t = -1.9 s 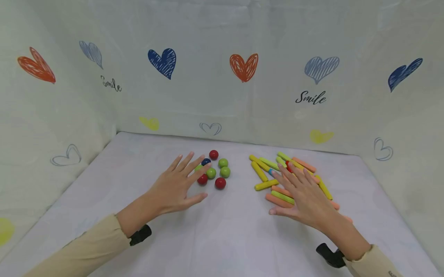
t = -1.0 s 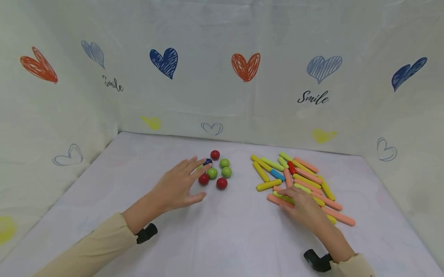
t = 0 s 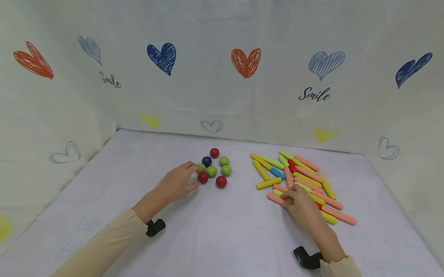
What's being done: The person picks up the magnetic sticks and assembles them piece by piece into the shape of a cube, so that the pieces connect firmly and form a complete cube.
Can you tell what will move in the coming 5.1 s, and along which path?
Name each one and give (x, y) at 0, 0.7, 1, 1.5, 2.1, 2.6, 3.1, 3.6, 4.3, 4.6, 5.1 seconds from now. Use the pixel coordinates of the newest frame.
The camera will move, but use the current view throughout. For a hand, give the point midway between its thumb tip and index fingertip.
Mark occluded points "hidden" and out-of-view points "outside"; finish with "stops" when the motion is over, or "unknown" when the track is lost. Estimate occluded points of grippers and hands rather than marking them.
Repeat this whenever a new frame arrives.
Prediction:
red magnetic ball: (203, 177) (203, 177) (204, 177) (203, 177) (207, 191) (210, 204) (213, 213) (214, 212) stops
peach magnetic stick: (279, 200) (279, 200) (279, 200) (279, 200) (279, 200) (279, 200) (279, 200) (280, 200) (271, 202) (254, 210) (239, 215)
left hand: (198, 179) (200, 179) (202, 180) (202, 180) (204, 194) (208, 207) (212, 216) (213, 216) (213, 215) (214, 215) (218, 216)
right hand: (280, 203) (281, 206) (281, 205) (281, 205) (281, 205) (281, 204) (281, 205) (280, 205) (272, 207) (255, 215) (241, 219)

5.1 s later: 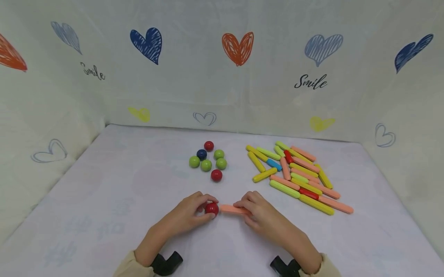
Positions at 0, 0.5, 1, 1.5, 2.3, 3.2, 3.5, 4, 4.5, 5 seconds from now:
green magnetic ball: (221, 164) (221, 164) (221, 164) (221, 164) (220, 163) (225, 163) (239, 173) (259, 208) (262, 216) (262, 217)
right hand: (237, 215) (234, 219) (234, 217) (231, 181) (220, 164) (225, 165) (239, 176) (260, 212) (262, 219) (263, 221)

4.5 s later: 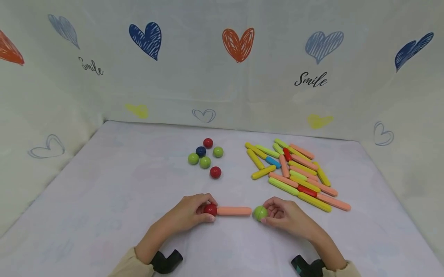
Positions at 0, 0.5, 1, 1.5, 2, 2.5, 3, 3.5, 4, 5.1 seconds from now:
red magnetic ball: (211, 210) (214, 211) (214, 211) (214, 212) (214, 212) (214, 212) (214, 213) (213, 214) (213, 215) (209, 222)
green magnetic ball: (261, 213) (261, 213) (262, 214) (263, 222) stops
yellow magnetic stick: (315, 202) (315, 202) (315, 202) (315, 202) (308, 199) (308, 200) (308, 197) (300, 195) (273, 197) (258, 199)
left hand: (214, 215) (217, 216) (218, 217) (217, 217) (218, 217) (218, 218) (217, 219) (215, 220) (216, 220) (212, 229)
right hand: (261, 217) (261, 218) (263, 216) (295, 198) (302, 200) (301, 201) (302, 197) (297, 185) (271, 189) (255, 204)

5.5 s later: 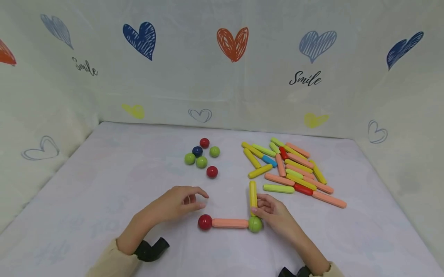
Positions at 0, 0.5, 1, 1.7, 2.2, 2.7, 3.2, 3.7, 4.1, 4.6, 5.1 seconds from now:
red magnetic ball: (212, 172) (212, 172) (212, 172) (238, 176) (245, 180) (247, 181) stops
left hand: (203, 205) (200, 172) (211, 174) (236, 178) (243, 184) (247, 185) (238, 188) (204, 216) (198, 228) (201, 229) (204, 229)
right hand: (251, 203) (251, 203) (251, 203) (250, 204) (249, 205) (249, 207) (249, 207) (260, 198) (279, 176) (276, 180) (277, 181)

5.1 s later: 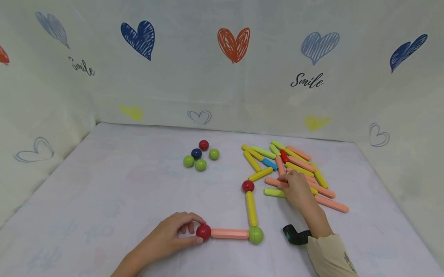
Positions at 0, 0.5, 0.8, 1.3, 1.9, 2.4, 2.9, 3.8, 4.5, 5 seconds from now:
peach magnetic stick: (275, 182) (275, 180) (269, 173) (233, 169) (224, 184) (229, 184) stops
left hand: (203, 235) (202, 235) (202, 234) (202, 234) (201, 236) (202, 236) (201, 235) (198, 208) (200, 163) (199, 164)
right hand: (277, 185) (277, 183) (268, 175) (233, 172) (225, 186) (230, 187) stops

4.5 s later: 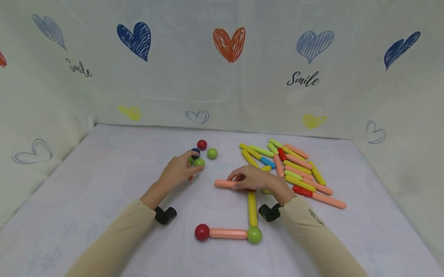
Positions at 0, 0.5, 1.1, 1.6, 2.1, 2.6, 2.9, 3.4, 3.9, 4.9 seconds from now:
green magnetic ball: (199, 164) (200, 164) (198, 171) (206, 183) stops
lime green magnetic stick: (266, 192) (266, 192) (266, 192) (266, 192) (266, 192) (266, 192) (270, 190) (273, 187) (238, 190) (206, 202)
left hand: (198, 162) (197, 164) (197, 173) (205, 185) stops
right hand: (227, 186) (229, 186) (228, 186) (228, 186) (226, 187) (254, 174) (270, 189) (269, 188) (236, 188) (204, 200)

